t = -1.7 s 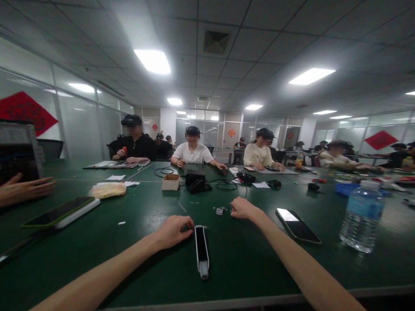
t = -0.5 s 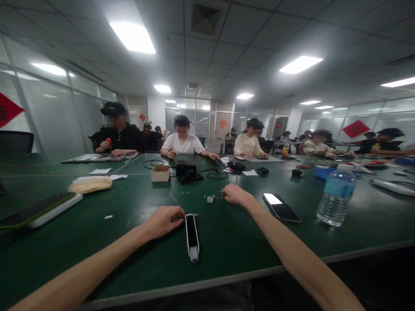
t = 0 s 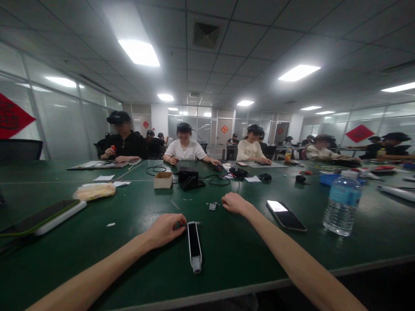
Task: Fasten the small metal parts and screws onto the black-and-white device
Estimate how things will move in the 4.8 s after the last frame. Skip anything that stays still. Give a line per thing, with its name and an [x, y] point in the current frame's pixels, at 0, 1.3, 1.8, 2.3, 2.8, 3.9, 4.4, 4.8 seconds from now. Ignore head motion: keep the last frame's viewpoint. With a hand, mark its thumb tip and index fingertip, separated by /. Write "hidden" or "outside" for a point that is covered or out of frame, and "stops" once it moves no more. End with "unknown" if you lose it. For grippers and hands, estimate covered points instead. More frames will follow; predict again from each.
right hand: [225, 205]/[224, 206] [211, 203]/[213, 203] [191, 224]/[191, 226] [189, 221]/[190, 222] [189, 219]/[190, 221] [202, 222]/[203, 222] [202, 225]/[202, 225] [202, 225]/[202, 226]

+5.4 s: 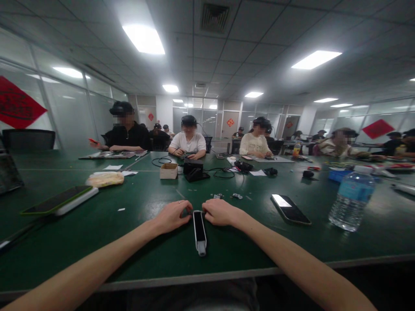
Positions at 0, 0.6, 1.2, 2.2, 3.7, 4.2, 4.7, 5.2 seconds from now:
right hand: [206, 214]/[206, 214] [206, 214]/[205, 215] [206, 214]/[205, 215] [206, 214]/[205, 214] [224, 195]/[224, 196] [225, 195]/[225, 196] [224, 194]/[225, 196] [222, 203]/[222, 205]

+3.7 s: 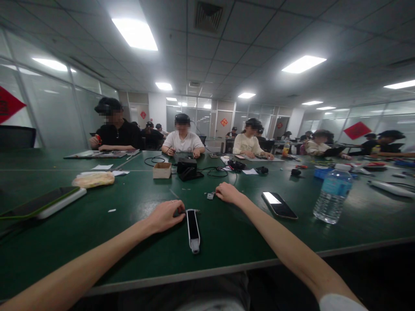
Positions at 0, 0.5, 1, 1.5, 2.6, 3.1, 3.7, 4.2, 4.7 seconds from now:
right hand: [217, 194]/[218, 195] [218, 193]/[219, 195] [217, 192]/[218, 194] [215, 202]/[215, 204] [219, 213]/[212, 212] [215, 218]/[210, 213] [205, 214]/[200, 212] [201, 214]/[194, 210] [201, 207]/[194, 205]

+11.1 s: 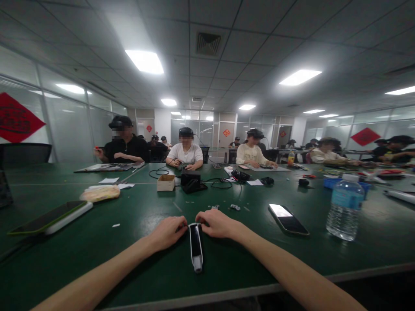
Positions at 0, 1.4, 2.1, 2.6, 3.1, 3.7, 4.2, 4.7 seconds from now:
right hand: [202, 226]/[197, 223] [204, 218]/[202, 213] [222, 207]/[216, 206] [219, 206]/[217, 208] [211, 205]/[211, 205] [192, 223]/[194, 222] [208, 222]/[206, 223] [205, 227]/[205, 226]

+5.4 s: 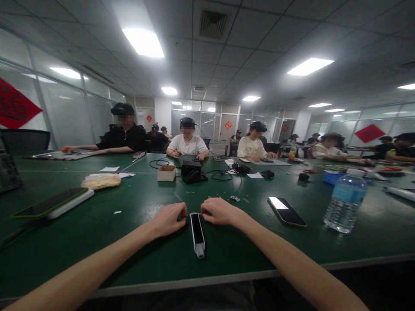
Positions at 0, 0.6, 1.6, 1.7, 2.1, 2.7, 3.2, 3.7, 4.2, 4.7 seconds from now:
right hand: [204, 216]/[204, 216] [204, 216]/[204, 216] [204, 216]/[204, 216] [204, 216]/[204, 216] [204, 216]/[204, 216] [204, 216]/[204, 216] [204, 216]/[204, 216] [204, 217]/[204, 216] [213, 208]/[212, 206] [203, 218]/[201, 214]

